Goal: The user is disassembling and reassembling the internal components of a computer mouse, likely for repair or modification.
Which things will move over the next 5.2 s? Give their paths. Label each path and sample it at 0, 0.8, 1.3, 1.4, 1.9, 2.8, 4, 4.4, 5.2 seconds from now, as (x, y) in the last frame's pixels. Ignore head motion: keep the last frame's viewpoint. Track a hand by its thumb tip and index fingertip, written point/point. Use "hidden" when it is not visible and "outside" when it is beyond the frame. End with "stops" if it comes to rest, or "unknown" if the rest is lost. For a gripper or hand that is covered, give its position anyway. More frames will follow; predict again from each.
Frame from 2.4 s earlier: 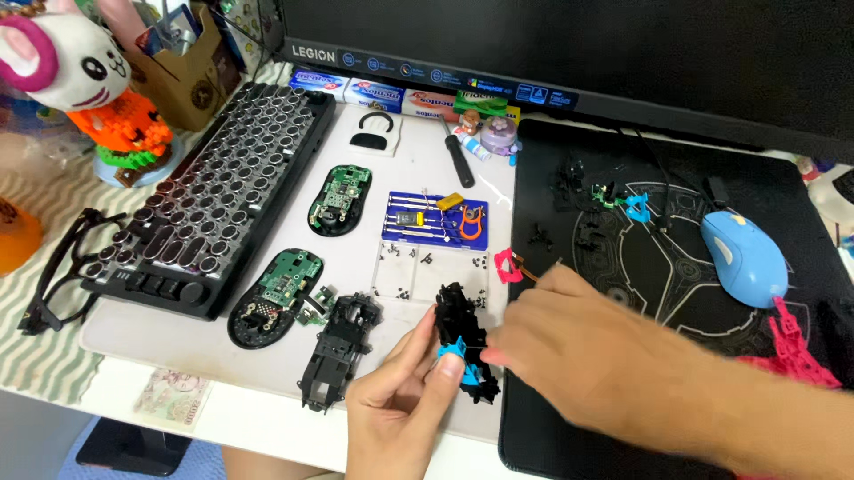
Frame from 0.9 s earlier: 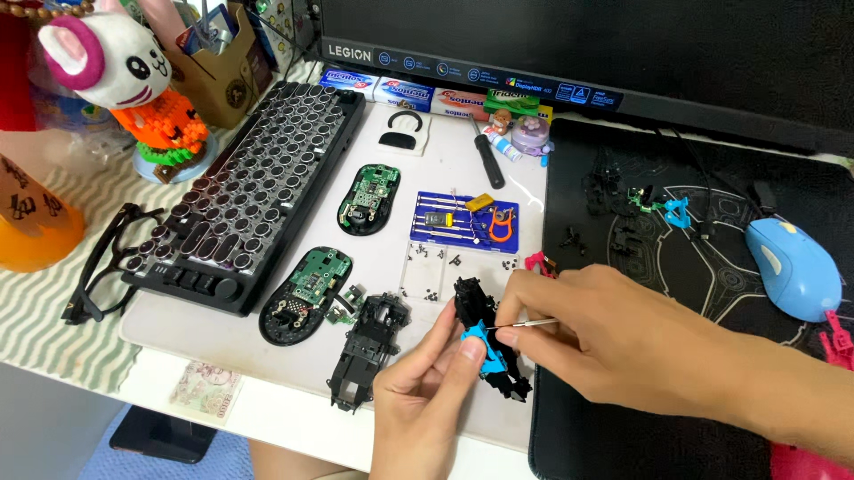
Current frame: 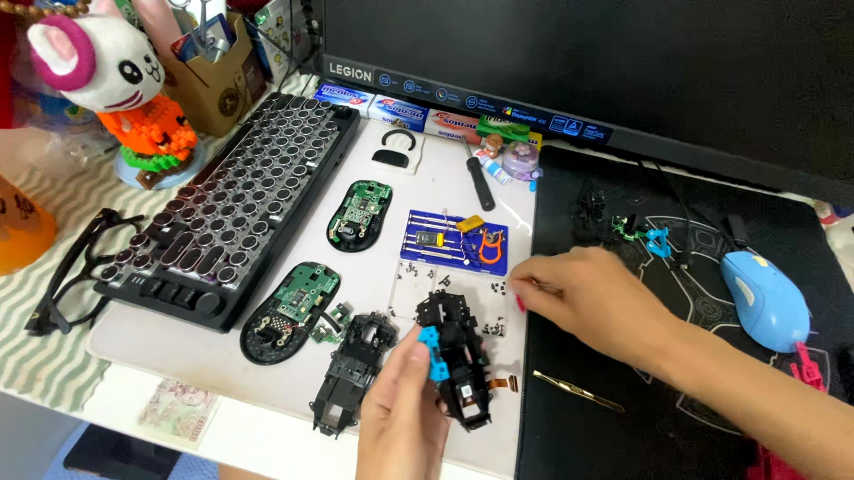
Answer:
black mouse inner chassis: (456, 357) (459, 352) (458, 353) (459, 353) (458, 352) (460, 354) (466, 361) (474, 362) (465, 358)
small blue plastic bracket: (432, 353) (443, 355) (443, 357) (445, 357) (445, 362) (452, 365) (455, 366) (466, 372) (455, 367)
thin metal screwdriver: (578, 391) (552, 384) (486, 368) (487, 372) (531, 383) (512, 376) hidden hidden hidden
left hand: (430, 349)/(438, 320) (432, 359)/(434, 318) (434, 364)/(449, 325) (434, 363)/(455, 328) (438, 365)/(472, 361) (449, 372)/(457, 327) (457, 373)/(459, 337) (466, 377)/(469, 338) (457, 375)/(469, 354)
right hand: (522, 287)/(520, 287) (502, 387)/(489, 384) (501, 373)/(481, 371) (501, 376)/(482, 372) (506, 377)/(487, 377) (504, 385)/(523, 412) (517, 408)/(520, 405) (511, 391)/(530, 390) (544, 368)/(508, 396)

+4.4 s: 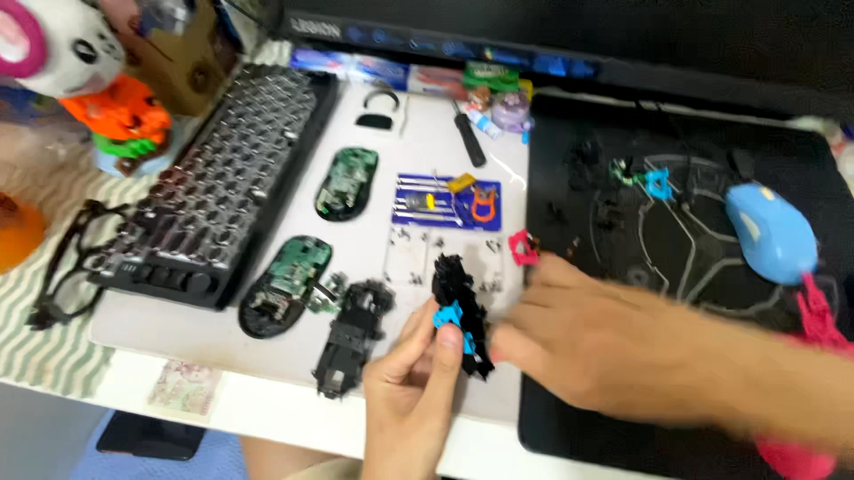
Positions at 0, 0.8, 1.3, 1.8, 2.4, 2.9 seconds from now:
black mouse inner chassis: (462, 315) (453, 312) (456, 312) (446, 320) (493, 352) (556, 367)
small blue plastic bracket: (454, 325) (443, 323) (448, 326) (419, 316) (451, 332) (462, 347)
left hand: (453, 330)/(456, 293) (446, 329)/(458, 309) (451, 331)/(459, 293) (435, 314)/(460, 317) (480, 347)/(482, 320) (487, 373)/(476, 325)
right hand: (497, 339)/(517, 337) (531, 315)/(496, 345) (480, 337)/(470, 348) (498, 239)/(541, 254) (574, 315)/(559, 296) (574, 327)/(598, 375)

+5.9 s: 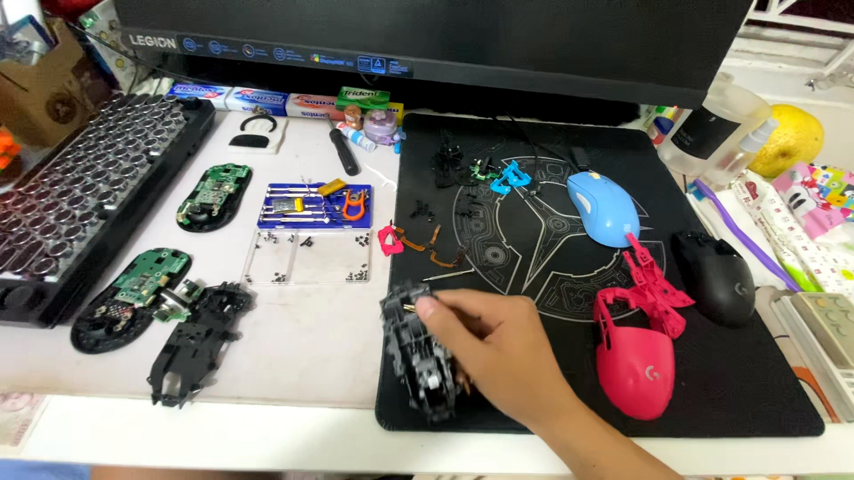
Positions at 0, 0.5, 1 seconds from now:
black mouse inner chassis: (419, 353) (408, 340) (408, 336)
right hand: (425, 307)/(431, 316) (441, 302)/(434, 304) (477, 273)/(479, 326)

